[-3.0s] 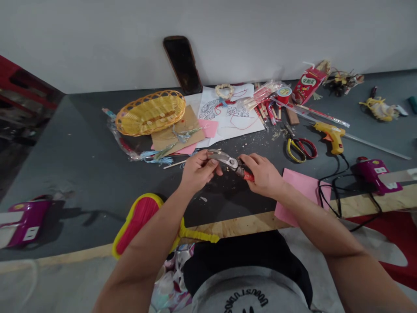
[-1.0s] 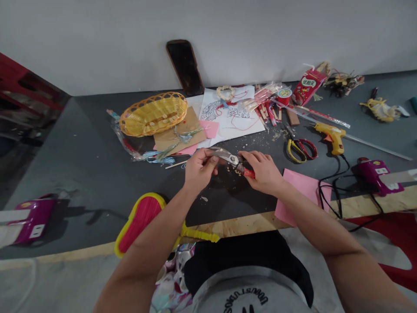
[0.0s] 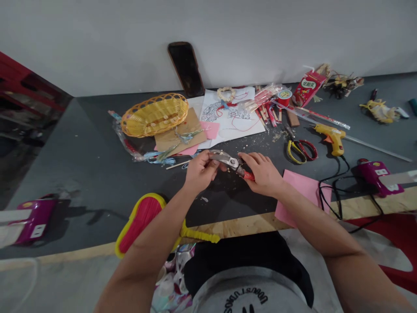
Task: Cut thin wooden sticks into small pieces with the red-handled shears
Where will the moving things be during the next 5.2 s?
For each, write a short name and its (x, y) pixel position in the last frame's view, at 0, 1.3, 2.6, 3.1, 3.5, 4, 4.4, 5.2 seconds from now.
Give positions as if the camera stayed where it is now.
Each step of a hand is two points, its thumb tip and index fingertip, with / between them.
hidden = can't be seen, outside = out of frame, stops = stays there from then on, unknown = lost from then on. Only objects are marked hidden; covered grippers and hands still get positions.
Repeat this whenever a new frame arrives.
red-handled shears: (236, 164) (236, 166) (235, 167) (235, 165) (241, 160) (253, 154) (250, 151) (254, 152)
left hand: (224, 159)/(221, 161) (224, 162)/(220, 164) (225, 161)/(218, 162) (222, 158)/(220, 162) (214, 154)/(213, 158) (216, 154)/(214, 158) stops
right hand: (246, 175)/(238, 155) (248, 176)/(237, 156) (248, 178)/(237, 161) (245, 176)/(237, 158) (255, 169)/(244, 151) (254, 164)/(255, 147) (254, 148)/(248, 143) (244, 152)/(239, 153)

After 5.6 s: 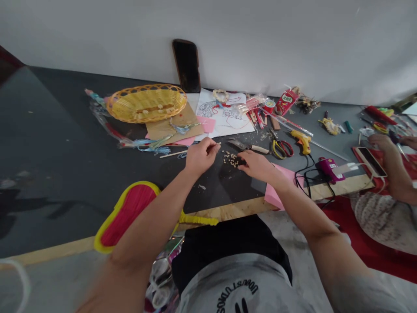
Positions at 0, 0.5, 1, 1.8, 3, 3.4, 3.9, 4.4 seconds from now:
red-handled shears: (246, 147) (246, 147) (248, 151) (253, 139) (229, 153) stops
right hand: (241, 164)/(237, 157) (242, 156)/(230, 154) (262, 150)/(255, 150) (255, 146)/(256, 148) (235, 161)/(231, 158) (234, 162)/(230, 158) (235, 163)/(231, 156) (238, 162)/(230, 144)

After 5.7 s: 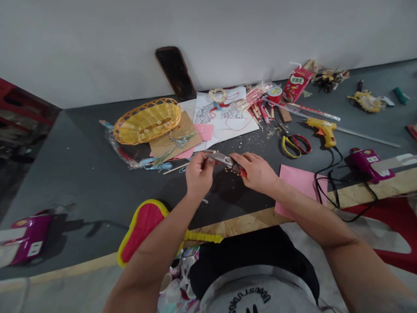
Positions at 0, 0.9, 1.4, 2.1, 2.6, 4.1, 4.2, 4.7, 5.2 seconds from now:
red-handled shears: (231, 163) (231, 161) (231, 162) (232, 162) (232, 163) (231, 161) (231, 162) (231, 163) (242, 155)
right hand: (242, 171)/(228, 157) (242, 170)/(229, 155) (243, 169)/(230, 153) (243, 169)/(230, 152) (242, 170)/(229, 156) (242, 169)/(229, 151) (242, 169)/(229, 151) (242, 170)/(230, 156) (247, 161)/(239, 150)

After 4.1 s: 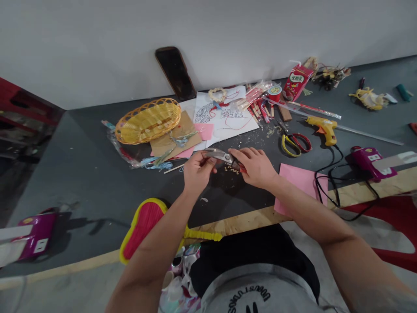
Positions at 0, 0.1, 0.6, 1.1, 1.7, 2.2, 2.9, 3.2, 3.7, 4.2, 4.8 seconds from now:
red-handled shears: (230, 160) (230, 161) (231, 162) (241, 154) (241, 152) (230, 159) (231, 161) (218, 154) (217, 153) (225, 160) (233, 156)
short thin wooden stick: (205, 158) (205, 158) (206, 158) (207, 156) (202, 169) (218, 184) (221, 183) (212, 176) (211, 174) (216, 180) (217, 182)
left hand: (218, 157)/(215, 159) (217, 157)/(216, 160) (218, 157)/(216, 161) (216, 153)/(213, 158) (222, 158)/(217, 160) (243, 178)/(236, 174) (242, 179)/(235, 175) (232, 164)/(223, 166) (229, 160)/(216, 164) (237, 169)/(228, 170) (239, 172)/(233, 174)
right hand: (241, 168)/(229, 150) (242, 168)/(228, 151) (241, 169)/(229, 156) (246, 160)/(238, 150) (242, 159)/(248, 162) (231, 163)/(234, 168) (229, 166)/(236, 170) (235, 165)/(241, 172) (242, 186)/(247, 186) (236, 169)/(241, 173) (244, 165)/(241, 164)

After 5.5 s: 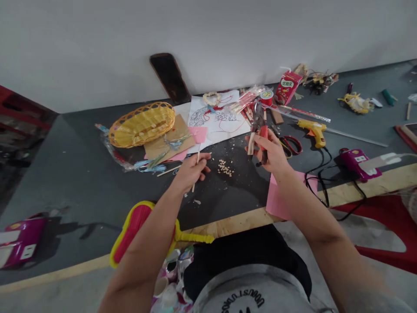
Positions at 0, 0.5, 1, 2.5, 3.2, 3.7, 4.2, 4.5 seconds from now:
red-handled shears: (259, 129) (258, 134) (255, 135) (250, 139) (228, 153) (226, 154) stops
short thin wooden stick: (196, 171) (194, 169) (151, 182) (183, 148) (198, 159) (196, 151) stops
left hand: (209, 161)/(210, 157) (212, 160)/(212, 156) (155, 182)/(158, 175) (180, 129)/(192, 130) (202, 148)/(206, 146) (201, 146)/(201, 146) (204, 147)/(204, 149) (203, 147)/(205, 152)
right hand: (254, 135)/(257, 133) (251, 136)/(254, 136) (248, 140)/(250, 139) (244, 146)/(247, 142) (240, 163)/(232, 162) (239, 166)/(230, 162) stops

